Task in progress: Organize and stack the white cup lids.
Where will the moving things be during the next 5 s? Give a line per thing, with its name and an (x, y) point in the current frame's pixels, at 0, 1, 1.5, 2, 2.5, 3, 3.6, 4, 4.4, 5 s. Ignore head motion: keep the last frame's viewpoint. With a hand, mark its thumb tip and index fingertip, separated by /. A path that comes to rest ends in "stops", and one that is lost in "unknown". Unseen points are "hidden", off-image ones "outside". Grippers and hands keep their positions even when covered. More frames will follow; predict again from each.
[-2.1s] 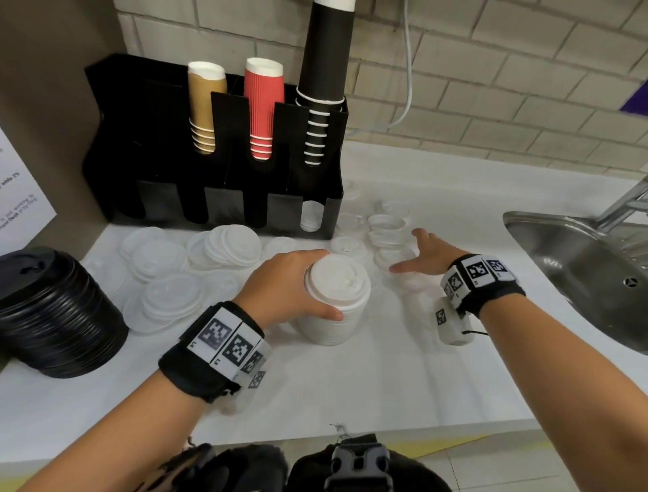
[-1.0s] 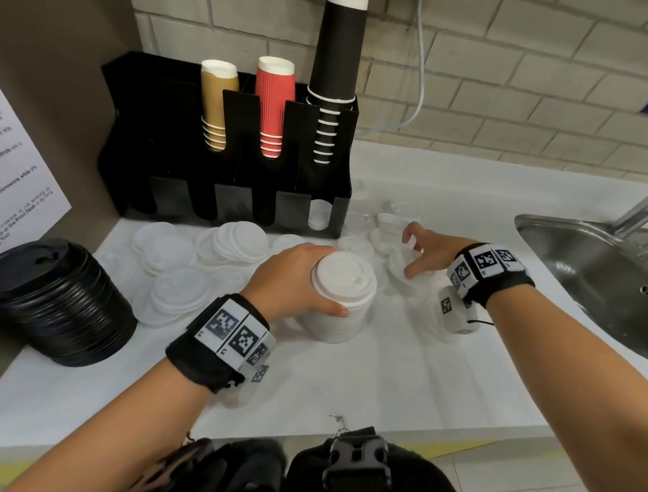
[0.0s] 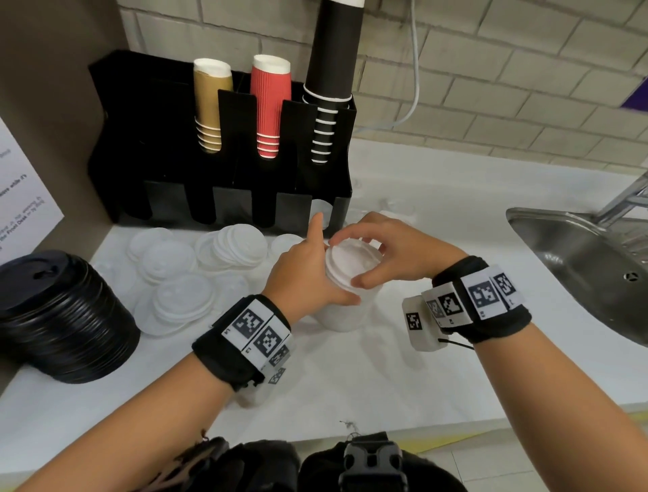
white cup lid: hidden hidden (354, 215) (367, 212) (354, 256) (356, 261) stops
left hand: (362, 301)/(322, 211) (359, 297)/(351, 247) (359, 298)/(351, 248) (360, 299)/(352, 242) (359, 299)/(325, 216) (359, 299)/(330, 220) (358, 293)/(353, 240) (361, 295)/(357, 238) (359, 296)/(352, 241) (361, 294)/(348, 245)
right hand: (352, 280)/(329, 243) (377, 211)/(376, 203) (350, 224)/(355, 200) (379, 219)/(357, 193) (361, 269)/(335, 233) (360, 287)/(328, 243) (412, 210)/(397, 210) (412, 240)/(398, 228) (406, 223)/(401, 212) (360, 196)/(347, 180)

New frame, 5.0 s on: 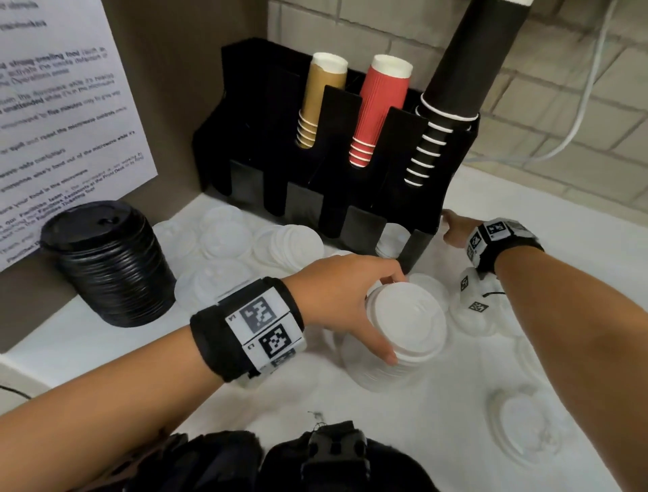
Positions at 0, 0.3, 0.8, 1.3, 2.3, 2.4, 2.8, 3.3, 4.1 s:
white cup lid: hidden hidden (483, 260) (508, 226) (425, 313) (424, 314) (412, 315) (413, 310) (411, 303)
left hand: (398, 361)/(405, 292) (398, 362)/(409, 293) (396, 359)/(407, 294) (398, 361)/(411, 295) (410, 366)/(393, 242) (409, 366)/(389, 239) (406, 367)/(393, 250) (397, 302)/(392, 300) (396, 294)/(384, 307)
right hand: (452, 234)/(442, 211) (477, 235)/(453, 232) (477, 277)/(479, 244) (495, 229)/(504, 210) (420, 316)/(421, 284) (408, 321)/(413, 287) (382, 338)/(395, 302) (429, 319)/(436, 311) (414, 309)/(401, 322)

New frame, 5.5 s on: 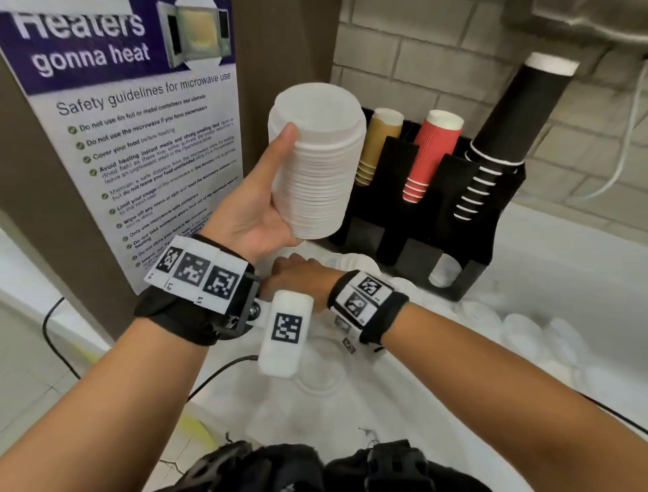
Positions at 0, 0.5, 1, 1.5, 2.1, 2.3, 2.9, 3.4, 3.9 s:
tall stack of white lids: (317, 162) (302, 152) (298, 145) (303, 146) (335, 179) (336, 187) (282, 240) (273, 244) (271, 243)
white cup lid: (319, 110) (302, 100) (298, 95) (304, 97) (336, 134) (338, 141) hidden hidden hidden
left hand: (301, 132)/(333, 153) (288, 123)/(321, 143) (287, 115)/(322, 140) (289, 115)/(325, 140) (322, 140)/(339, 165) (319, 144)/(294, 121) (297, 189)/(286, 209) (291, 195)/(272, 214) (289, 196)/(270, 214)
right hand: (271, 316)/(258, 298) (278, 274)/(272, 252) (285, 285)/(274, 277) (292, 270)/(282, 257) (351, 237)/(340, 191) (346, 239)/(339, 200) (293, 273)/(289, 240) (276, 282)/(282, 251) (273, 277)/(280, 240)

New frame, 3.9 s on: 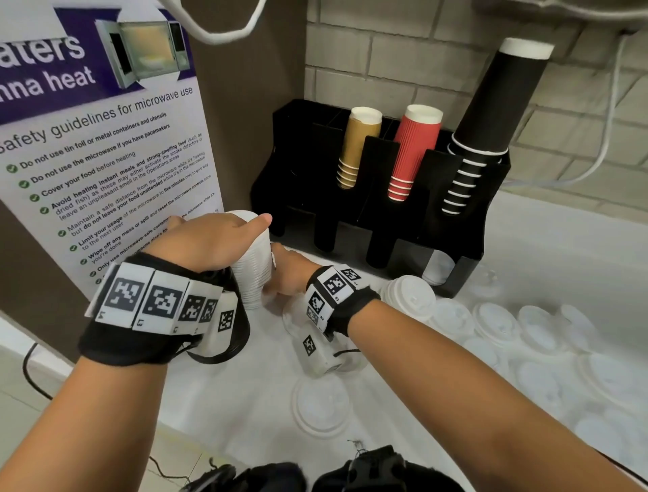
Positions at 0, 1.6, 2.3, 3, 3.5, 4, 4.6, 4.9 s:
short stack of small white lids: (437, 268) hidden (370, 234) (296, 233) (288, 236) (344, 259) (320, 248) (299, 236)
white cup lid: (322, 406) (322, 406) (322, 406) (319, 417) (338, 355) (359, 274) hidden hidden
left hand: (267, 209)/(252, 229) (349, 255)/(359, 249) (397, 259)/(364, 187) (318, 230)/(317, 201) (310, 216)/(309, 198) (345, 215)/(357, 219) (343, 237)/(333, 215) (321, 225)/(313, 204)
right hand: (261, 292)/(266, 253) (432, 256)/(436, 254) (388, 237)/(381, 217) (336, 425)/(296, 369) (346, 364)/(335, 317) (349, 279)/(358, 230) (338, 293)/(344, 251) (353, 394)/(346, 359)

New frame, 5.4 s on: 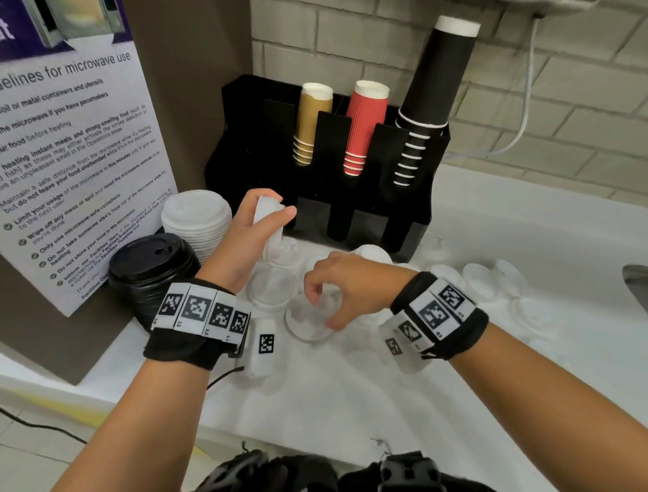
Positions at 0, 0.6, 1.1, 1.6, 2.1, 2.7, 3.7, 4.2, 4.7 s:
short stack of small white lids: (268, 223) (297, 250) (300, 238) (298, 233) (253, 200) (276, 229) (313, 228) (323, 228) (317, 234)
white cup lid: (312, 314) (306, 262) (315, 238) (312, 233) hidden hidden hidden hidden hidden
white cup lid: (271, 287) hidden hidden hidden (265, 284) (316, 240) (345, 231) (362, 220) (351, 231)
left hand: (295, 206)/(287, 196) (327, 232)/(321, 225) (304, 196)/(312, 198) (308, 190)/(311, 195) (272, 178)/(262, 162) (297, 212)/(287, 194) (337, 250)/(319, 200) (348, 253)/(334, 194) (338, 240)/(330, 204)
right hand: (321, 326)/(314, 307) (322, 249)/(317, 248) (309, 253)/(307, 206) (306, 251)/(305, 202) (268, 307)/(248, 268) (316, 237)/(307, 210) (352, 230)/(335, 205) (372, 209)/(349, 197) (358, 230)/(348, 201)

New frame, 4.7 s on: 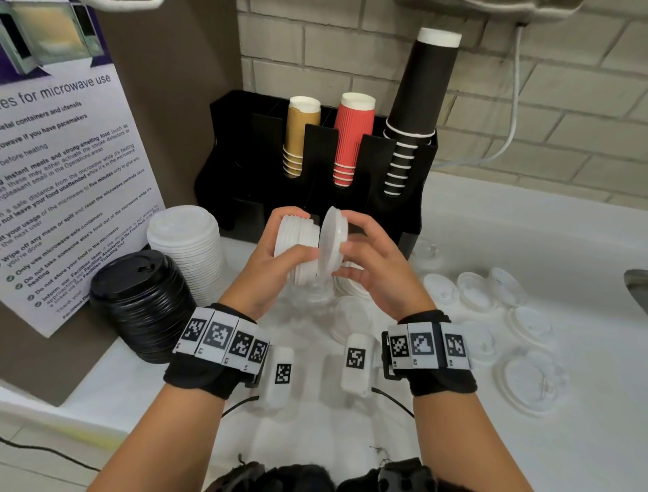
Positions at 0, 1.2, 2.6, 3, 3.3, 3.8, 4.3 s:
short stack of small white lids: (298, 249) (236, 208) (284, 241) (261, 233) (258, 235) (290, 242) (313, 245)
white cup lid: hidden (254, 260) (302, 241) hidden hidden hidden hidden
white cup lid: (311, 291) (311, 291) (311, 291) (311, 291) (303, 284) (320, 242) (334, 244)
left hand: (319, 255)/(311, 217) (250, 188)/(232, 172) (298, 224)/(285, 200) (278, 220)/(260, 198) (274, 223)/(256, 199) (311, 237)/(287, 203) (330, 248)/(314, 212)
right hand: (340, 243)/(331, 214) (262, 284)/(259, 257) (304, 237)/(300, 214) (299, 279)/(295, 252) (308, 294)/(295, 267) (324, 246)/(319, 220) (329, 247)/(326, 217)

